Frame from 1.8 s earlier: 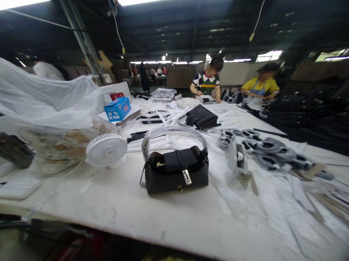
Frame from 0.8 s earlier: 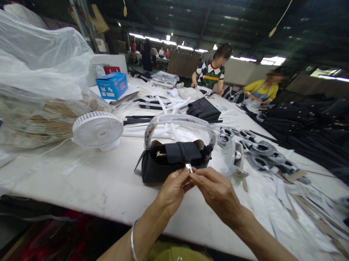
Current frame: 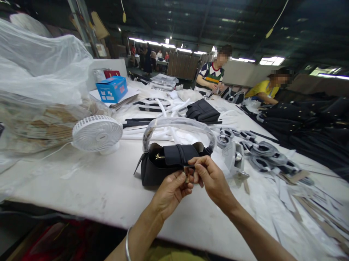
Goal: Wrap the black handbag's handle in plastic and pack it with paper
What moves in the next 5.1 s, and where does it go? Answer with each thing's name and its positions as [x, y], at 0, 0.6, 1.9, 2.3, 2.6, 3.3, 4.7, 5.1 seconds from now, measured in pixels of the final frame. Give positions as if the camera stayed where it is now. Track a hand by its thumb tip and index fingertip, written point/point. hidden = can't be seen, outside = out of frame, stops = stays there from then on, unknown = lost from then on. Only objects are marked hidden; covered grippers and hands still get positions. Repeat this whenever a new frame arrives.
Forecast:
black handbag: [173, 166] [174, 165] [173, 167] [175, 166] [175, 166] [176, 168] [173, 175] [172, 175]
left hand: [187, 173]/[191, 173] [182, 171]/[185, 172] [183, 176]/[184, 179] [182, 181]/[185, 173] [181, 176]/[185, 173] [151, 179]/[150, 173] [155, 157]/[149, 153] [169, 200]/[174, 178]
right hand: [196, 163]/[194, 166] [191, 155]/[193, 160] [181, 166]/[183, 173] [185, 244]/[171, 235] [178, 250]/[163, 240] [206, 175]/[207, 175] [191, 160]/[195, 161] [178, 200]/[173, 175]

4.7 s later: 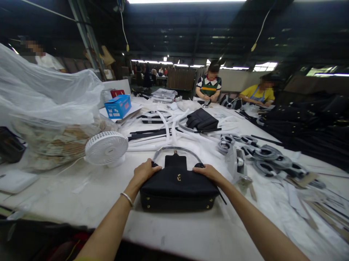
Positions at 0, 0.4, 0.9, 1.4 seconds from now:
left hand: [160, 167]/[153, 163] [175, 208]/[178, 186] [154, 196]/[170, 184] [171, 199]/[176, 189]
right hand: [194, 168]/[198, 169] [183, 208]/[177, 183] [196, 201]/[182, 188] [185, 203]/[184, 193]

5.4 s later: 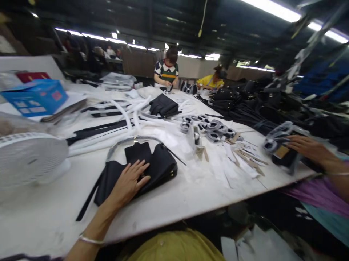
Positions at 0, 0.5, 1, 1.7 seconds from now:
black handbag: [139, 173] [139, 174] [125, 180] [136, 184]
white paper sheet: hidden hidden [165, 141] [139, 163]
left hand: [147, 178]/[148, 166] [148, 179]/[148, 167] [139, 172]/[142, 164] [118, 163]/[120, 161]

